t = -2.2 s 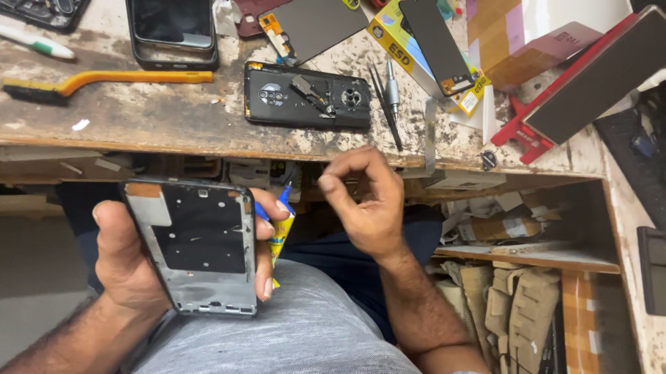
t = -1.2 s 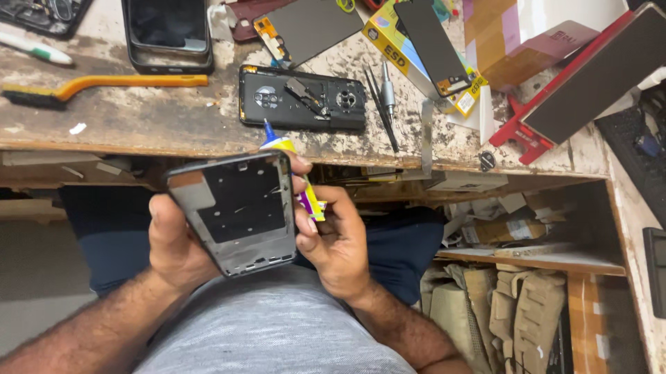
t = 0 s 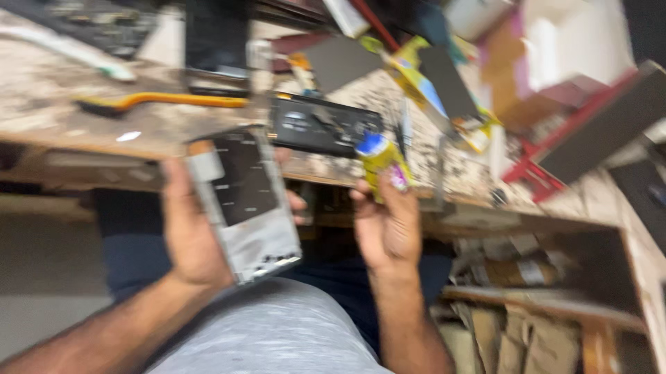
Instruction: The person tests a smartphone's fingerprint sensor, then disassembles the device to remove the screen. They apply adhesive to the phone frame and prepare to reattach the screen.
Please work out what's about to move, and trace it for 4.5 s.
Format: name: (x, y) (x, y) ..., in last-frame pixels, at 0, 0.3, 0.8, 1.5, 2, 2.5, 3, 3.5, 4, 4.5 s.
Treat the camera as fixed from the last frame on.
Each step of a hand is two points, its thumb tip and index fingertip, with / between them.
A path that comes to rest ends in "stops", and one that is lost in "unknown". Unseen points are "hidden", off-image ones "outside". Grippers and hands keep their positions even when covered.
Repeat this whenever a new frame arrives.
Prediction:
phone frame, silver with black patch: (246, 203) (274, 224) (285, 236) (284, 237) (285, 239) (283, 239) (277, 234) (271, 226) (264, 215) (262, 208)
yellow glue tube with blue nozzle: (383, 164) (364, 179) (307, 197) (303, 197) (296, 201) (292, 205) (286, 210) (279, 215) (274, 221) (272, 227)
left hand: (156, 162)/(259, 143) (212, 173)/(298, 175) (233, 185)/(298, 183) (232, 190)/(299, 187) (234, 189)/(301, 190) (233, 188)/(295, 186) (227, 179)/(305, 181) (221, 168)/(301, 173) (215, 159)/(291, 159) (211, 151)/(291, 156)
right hand: (385, 173)/(380, 158) (367, 190)/(369, 178) (311, 201)/(319, 189) (308, 201)/(314, 191) (298, 206)/(308, 197) (293, 207)/(302, 199) (287, 213)/(295, 205) (281, 217)/(291, 205) (274, 225)/(284, 217) (272, 231)/(280, 221)

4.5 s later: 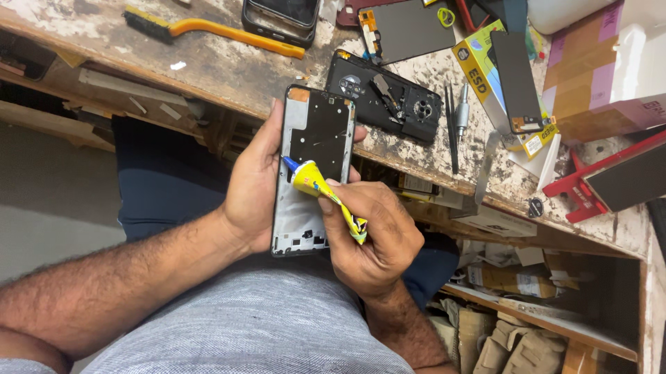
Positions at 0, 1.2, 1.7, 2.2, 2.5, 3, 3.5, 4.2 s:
phone frame, silver with black patch: (312, 170) (308, 152) (306, 138) (304, 126) (303, 116) (294, 109) (289, 106) (283, 132)
yellow glue tube with blue nozzle: (324, 192) (315, 211) (314, 219) (314, 228) (315, 230) (314, 240) (320, 240) (426, 204)
left hand: (273, 101)/(355, 122) (260, 83)/(339, 93) (254, 70)/(338, 82) (248, 57)/(332, 67) (241, 44)/(331, 53) (216, 34)/(324, 42) (193, 36)/(313, 40) (189, 36)/(317, 33)
right hand: (322, 196)/(334, 187) (311, 212)/(327, 204) (309, 221)/(325, 210) (308, 228)/(323, 219) (308, 231)/(323, 221) (308, 240)/(322, 231) (313, 240)/(328, 230) (423, 198)/(433, 184)

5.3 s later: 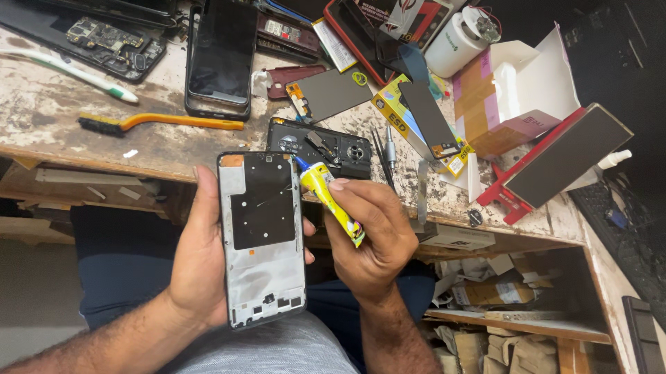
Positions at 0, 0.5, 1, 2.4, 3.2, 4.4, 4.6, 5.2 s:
phone frame, silver with black patch: (263, 238) (265, 241) (266, 239) (273, 232) (263, 220) (247, 208) (245, 206) (224, 189)
yellow glue tube with blue nozzle: (330, 199) (326, 200) (328, 201) (324, 202) (320, 210) (317, 222) (319, 223) (321, 230)
left hand: (196, 173)/(292, 187) (195, 175)/(294, 191) (198, 178)/(294, 192) (214, 193)/(294, 193) (196, 187)/(269, 159) (167, 170)/(250, 144) (167, 167)/(250, 143) (129, 145)/(229, 127)
right hand: (328, 203)/(336, 188) (325, 205)/(332, 190) (325, 204)/(334, 190) (323, 205)/(332, 198) (318, 212)/(328, 205) (317, 224)/(325, 216) (318, 225)/(326, 217) (318, 231)/(326, 223)

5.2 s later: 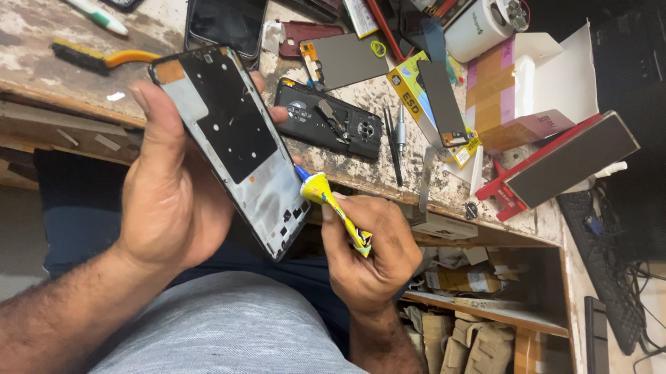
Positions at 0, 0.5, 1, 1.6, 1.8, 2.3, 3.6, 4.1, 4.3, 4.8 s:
phone frame, silver with black patch: (235, 148) (219, 127) (204, 117) (199, 115) (195, 118) (199, 121) (198, 124) (197, 125) (200, 125) (193, 129)
yellow glue tube with blue nozzle: (333, 206) (335, 208) (335, 214) (335, 217) (336, 216) (367, 221) (290, 255) (297, 249) (301, 244) (309, 236)
left hand: (129, 77)/(246, 76) (96, 62)/(220, 68) (69, 73)/(207, 67) (67, 99)/(197, 75) (76, 115)/(202, 75) (54, 111)/(204, 94) (62, 109)/(218, 88) (39, 99)/(212, 89) (52, 110)/(214, 95) (38, 103)/(205, 89)
right hand: (329, 206)/(341, 199) (332, 210)/(344, 204) (331, 214)/(344, 209) (331, 217)/(343, 212) (333, 218)/(344, 209) (360, 226)/(366, 216) (284, 255)/(298, 245) (291, 249)/(304, 239) (295, 244)/(307, 236) (303, 233)/(318, 226)

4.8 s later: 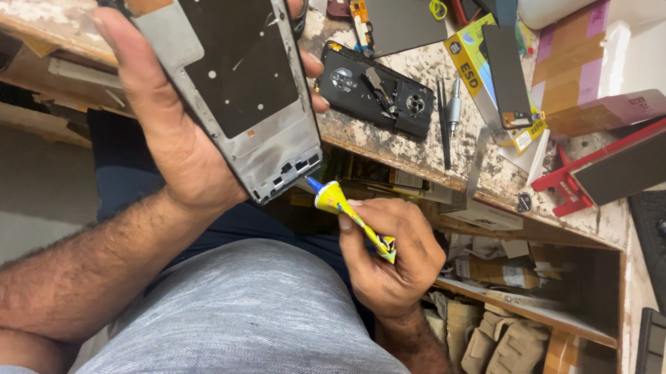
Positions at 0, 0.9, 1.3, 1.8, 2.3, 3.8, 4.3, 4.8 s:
phone frame, silver with black patch: (241, 88) (249, 80) (251, 78) (285, 135) (299, 150) (301, 154) (304, 160) (326, 140)
yellow glue tube with blue nozzle: (350, 215) (336, 225) (388, 209) (409, 160) (409, 169) (401, 159) (407, 170) (447, 139)
left hand: (90, 48)/(256, 44) (109, 47)/(268, 51) outside/(269, 8) (208, 26)/(338, 48) (234, 44)/(359, 76) (234, 52)/(362, 89) (230, 64)/(356, 99) (276, 40)/(382, 74)
right hand: (343, 212)/(360, 206) (328, 222)/(344, 215) (375, 208)/(389, 202) (403, 165)/(422, 160) (409, 174)/(427, 169) (408, 165)/(413, 154) (402, 175)/(420, 174) (445, 147)/(484, 131)

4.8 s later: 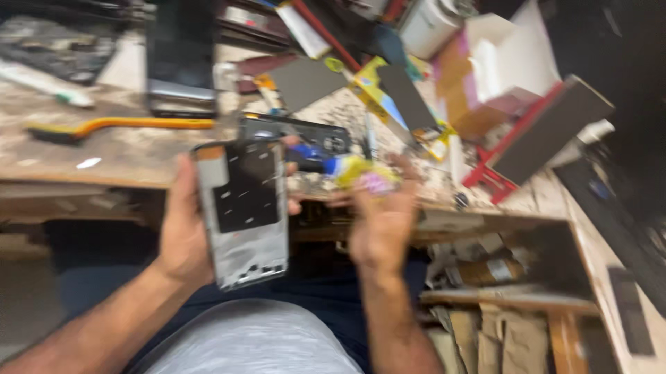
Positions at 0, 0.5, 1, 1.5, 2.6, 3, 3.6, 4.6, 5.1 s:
phone frame, silver with black patch: (243, 212) (229, 195) (243, 193) (250, 190) (246, 185) (241, 192) (235, 169) hidden hidden
yellow glue tube with blue nozzle: (361, 175) (411, 165) (385, 180) (385, 180) (385, 180) (385, 180) (385, 180) hidden hidden
left hand: (174, 149)/(278, 145) (155, 128)/(255, 124) (177, 127)/(269, 129) (190, 127)/(271, 132) (189, 122)/(266, 128) (184, 113)/(266, 122) (177, 58)/(268, 93) unknown
right hand: (359, 183)/(387, 160) (411, 162)/(428, 164) (330, 192)/(350, 154) (246, 310)/(253, 225) (249, 309)/(253, 226) (229, 315)/(227, 226) (269, 170)/(270, 139) outside outside

